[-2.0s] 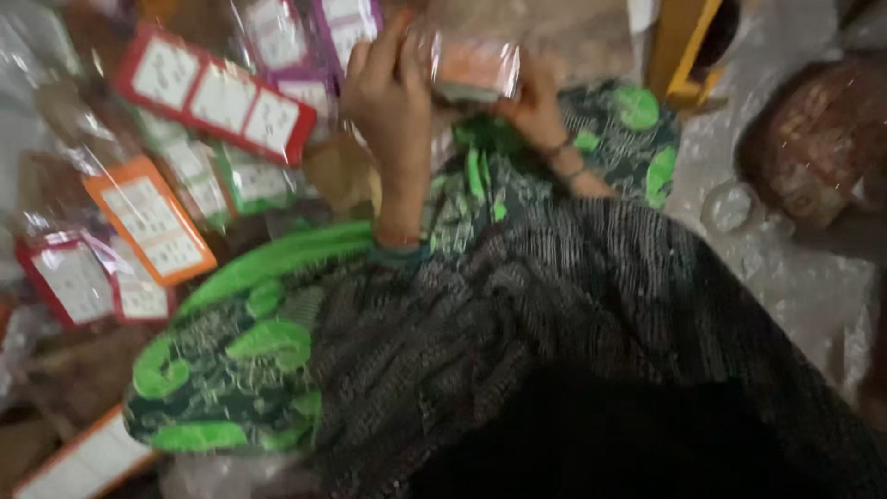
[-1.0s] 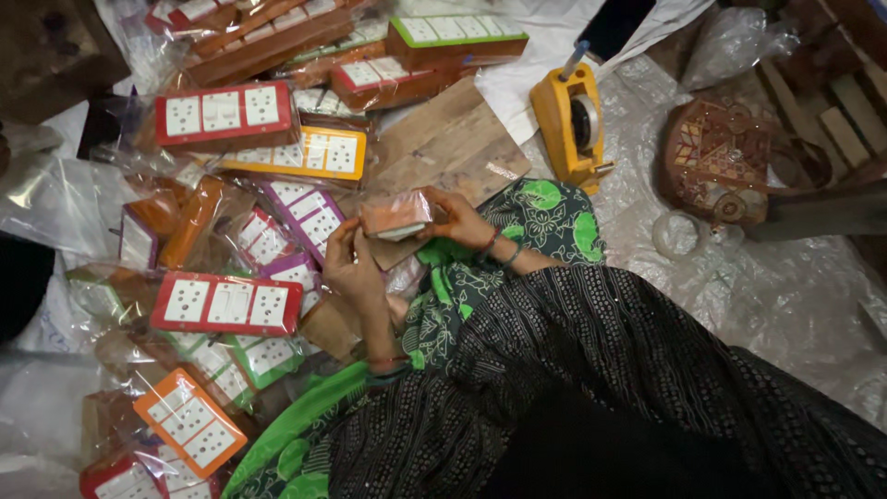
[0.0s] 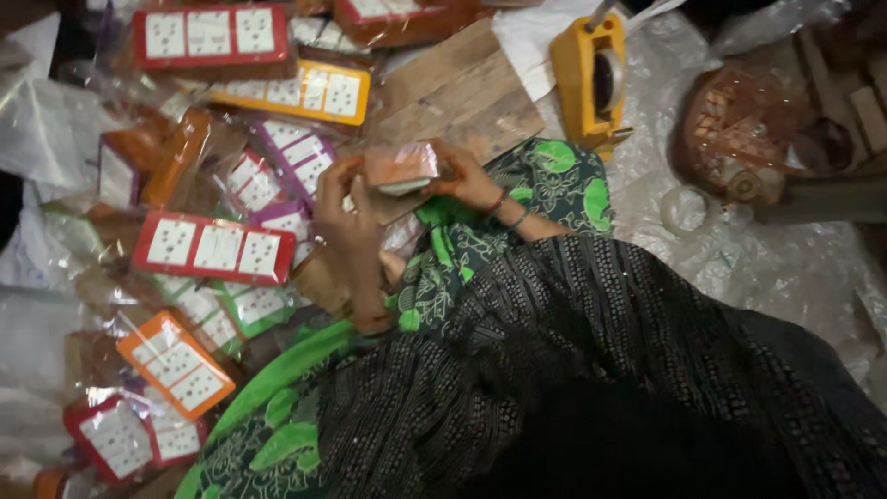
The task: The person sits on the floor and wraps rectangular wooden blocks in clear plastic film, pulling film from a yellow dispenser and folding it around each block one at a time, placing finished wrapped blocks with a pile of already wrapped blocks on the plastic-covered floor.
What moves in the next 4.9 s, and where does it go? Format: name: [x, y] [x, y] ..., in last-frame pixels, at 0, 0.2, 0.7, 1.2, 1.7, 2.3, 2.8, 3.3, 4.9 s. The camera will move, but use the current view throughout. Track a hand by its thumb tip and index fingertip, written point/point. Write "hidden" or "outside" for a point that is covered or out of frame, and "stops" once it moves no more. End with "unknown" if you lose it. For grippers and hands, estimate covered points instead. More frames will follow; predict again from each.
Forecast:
small orange-brown wooden block in clear film: [402, 166] [405, 163] [412, 160] [411, 166] [415, 170] [425, 154] [457, 138] [485, 160] [461, 165]
left hand: [357, 182]/[354, 169] [365, 179]/[359, 164] [364, 169]/[359, 165] [384, 154]/[368, 171] [381, 166]/[371, 169] [422, 183]/[397, 164] [463, 166]/[441, 145] [466, 169]/[466, 160] [483, 169]/[457, 152]
right hand: [424, 194]/[417, 148] [429, 190]/[421, 151] [433, 189]/[425, 161] [430, 190]/[423, 156] [429, 197]/[421, 148] [443, 180]/[428, 151] [664, 109]/[664, 102] [650, 109]/[655, 104] [502, 147]/[503, 152]

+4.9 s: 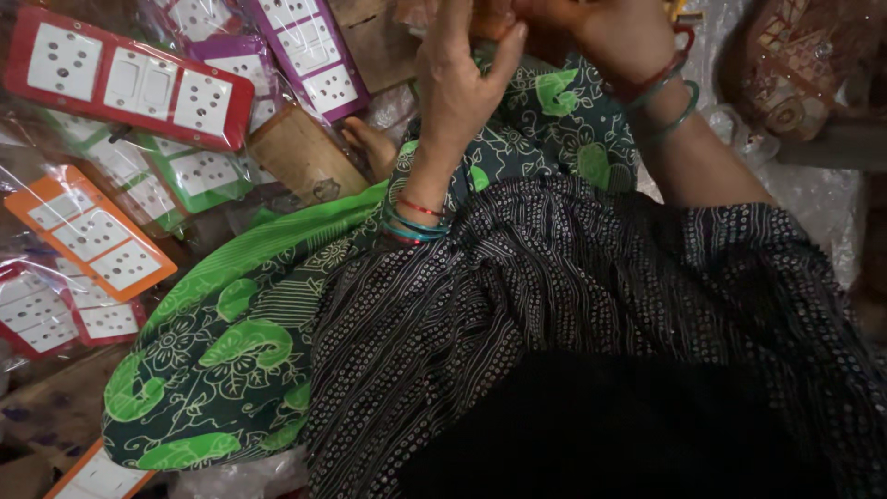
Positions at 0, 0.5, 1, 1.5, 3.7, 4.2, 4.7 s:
small orange-brown wooden block in clear film: [485, 17] [479, 19] [485, 12] outside [517, 23] [502, 20] [464, 27]
left hand: [515, 26]/outside outside/[439, 7] outside outside [541, 27]/outside [511, 20]/outside [467, 42]/outside

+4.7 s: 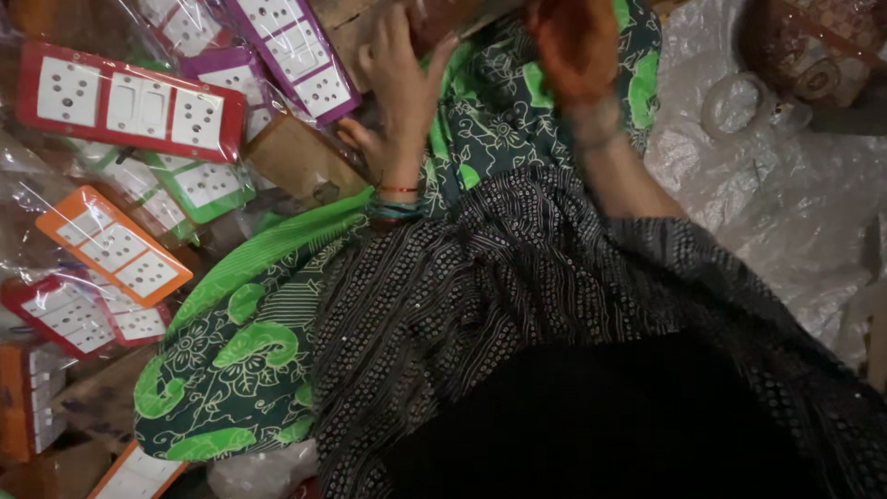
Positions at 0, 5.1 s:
small orange-brown wooden block in clear film: [455, 17] [409, 13]
left hand: [458, 31]/outside [424, 41]/outside

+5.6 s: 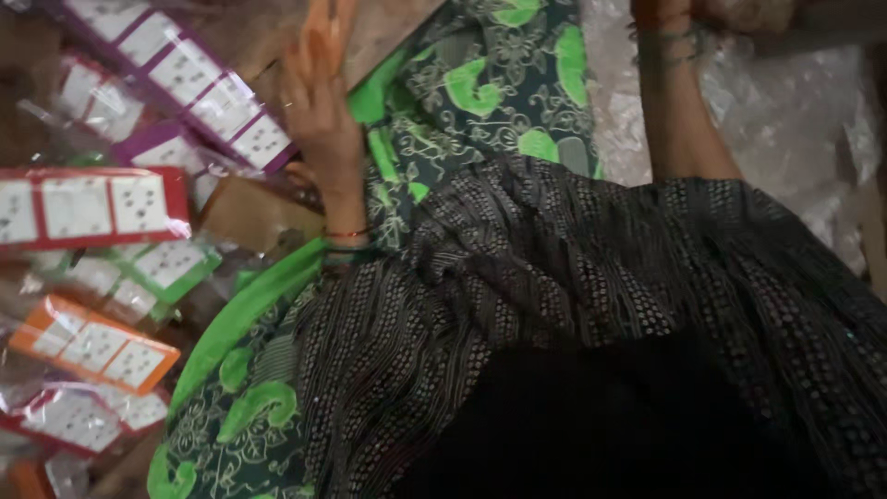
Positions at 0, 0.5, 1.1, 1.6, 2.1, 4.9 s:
small orange-brown wooden block in clear film: [327, 21] [327, 54] [353, 55] [377, 58] [400, 62] hidden
left hand: [336, 77]/[322, 41] [344, 75]/[323, 42] [356, 51]/[332, 32] [346, 50]/[334, 38] [370, 87]/[380, 42] outside

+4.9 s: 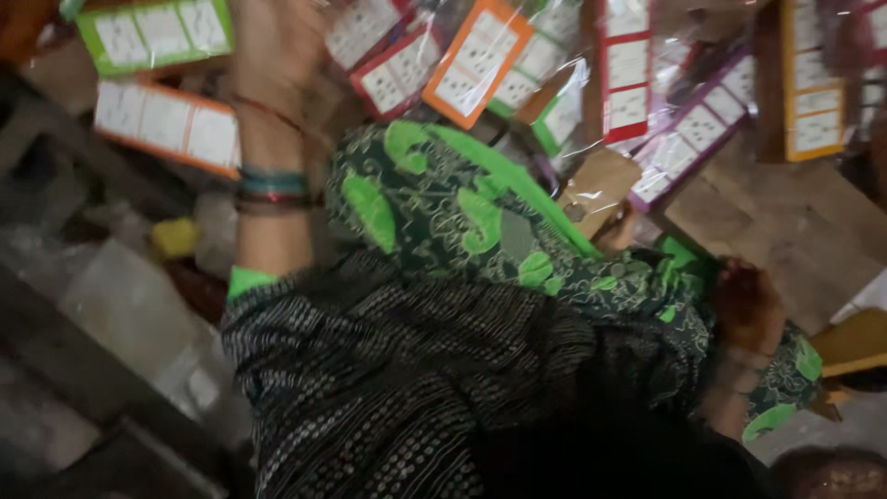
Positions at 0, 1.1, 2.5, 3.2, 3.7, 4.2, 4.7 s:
left hand: outside [627, 268]/[630, 267] [623, 267]/[635, 262] [626, 266]/[625, 268] [624, 264]/[624, 264] [625, 259]/[626, 259] [629, 258]/[630, 258]
right hand: [769, 267]/[749, 266] [737, 202]/[706, 219] [801, 205]/[747, 185] outside [732, 199]/[780, 185] [735, 199]/[772, 186] [734, 204]/[770, 189]

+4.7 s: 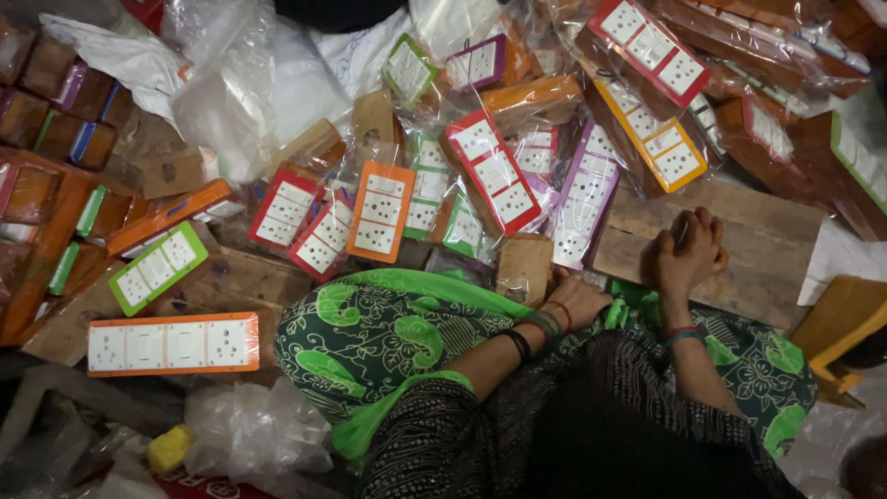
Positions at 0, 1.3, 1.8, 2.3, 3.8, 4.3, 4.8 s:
long wooden switchboard block with purple face: [585, 194] [585, 194] hidden hidden [756, 296] [686, 354] [760, 338]
left hand: [603, 303]/[605, 302] [603, 312]/[607, 310] [600, 313]/[604, 299] [589, 314]/[587, 306] [663, 323]/[664, 258] [674, 351]/[677, 303] [725, 337]/[754, 285]
right hand: [663, 227]/[686, 205] [666, 205]/[715, 181] unknown

